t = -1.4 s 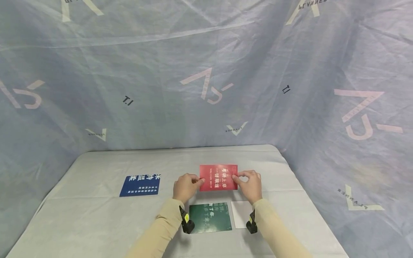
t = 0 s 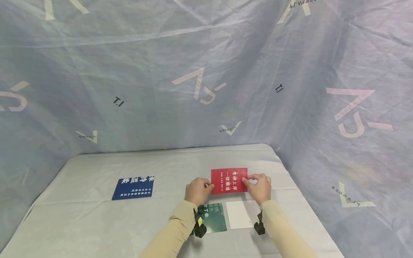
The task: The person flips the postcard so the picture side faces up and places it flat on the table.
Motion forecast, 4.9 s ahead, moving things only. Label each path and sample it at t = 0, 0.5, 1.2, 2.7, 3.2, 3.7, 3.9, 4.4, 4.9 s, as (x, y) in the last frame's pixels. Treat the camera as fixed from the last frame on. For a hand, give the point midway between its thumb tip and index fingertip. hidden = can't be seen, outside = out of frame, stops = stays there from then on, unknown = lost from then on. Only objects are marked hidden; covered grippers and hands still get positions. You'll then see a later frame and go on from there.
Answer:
red postcard with white text: (229, 181) (234, 182) (238, 185) (237, 188) stops
left hand: (214, 187) (218, 188) (223, 191) (222, 192) (220, 192) (213, 187) (208, 186) (196, 184) (182, 182)
right hand: (246, 180) (250, 182) (255, 183) (254, 187) (247, 182) (236, 178) (232, 178) (220, 176) (207, 176)

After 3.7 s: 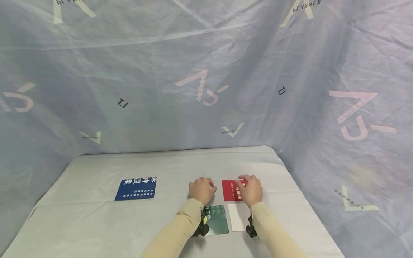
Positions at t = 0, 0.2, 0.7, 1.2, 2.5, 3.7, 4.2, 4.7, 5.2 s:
left hand: (215, 189) (210, 188) (198, 185) (184, 183) (161, 182) (136, 187) (127, 188) (125, 194) (125, 196)
right hand: (238, 180) (234, 180) (222, 178) (209, 178) (187, 179) (168, 186) (161, 190) (156, 192) (155, 191)

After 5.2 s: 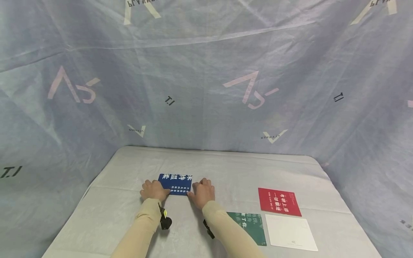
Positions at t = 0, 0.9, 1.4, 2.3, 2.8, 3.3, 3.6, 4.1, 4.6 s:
blue postcard with white back: (174, 184) (179, 185) (181, 186) (186, 184) (191, 181) (198, 178) (202, 177) (209, 177) (215, 177)
left hand: (162, 190) (163, 189) (167, 190) (171, 188) (176, 185) (182, 182) (186, 180) (193, 180) (196, 182)
right hand: (191, 190) (194, 191) (198, 191) (202, 188) (207, 185) (214, 182) (219, 181) (226, 181) (232, 182)

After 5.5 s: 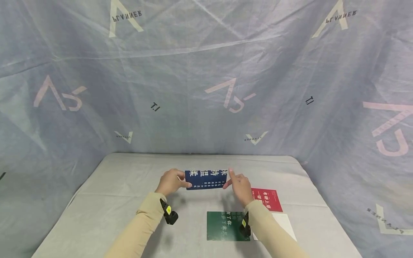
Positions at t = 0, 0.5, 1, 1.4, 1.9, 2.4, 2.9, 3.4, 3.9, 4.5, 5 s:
blue postcard with white back: (206, 179) (209, 183) (213, 182) (213, 182) (216, 183) (220, 183) (220, 186) (221, 189) (221, 191) stops
left hand: (189, 185) (192, 184) (193, 177) (198, 181) (200, 181) (204, 181) (205, 183) (206, 187) (206, 189) (207, 193) (207, 195)
right hand: (228, 180) (229, 182) (233, 181) (233, 183) (234, 185) (237, 186) (238, 188) (239, 190) (238, 193) (239, 194) (239, 196)

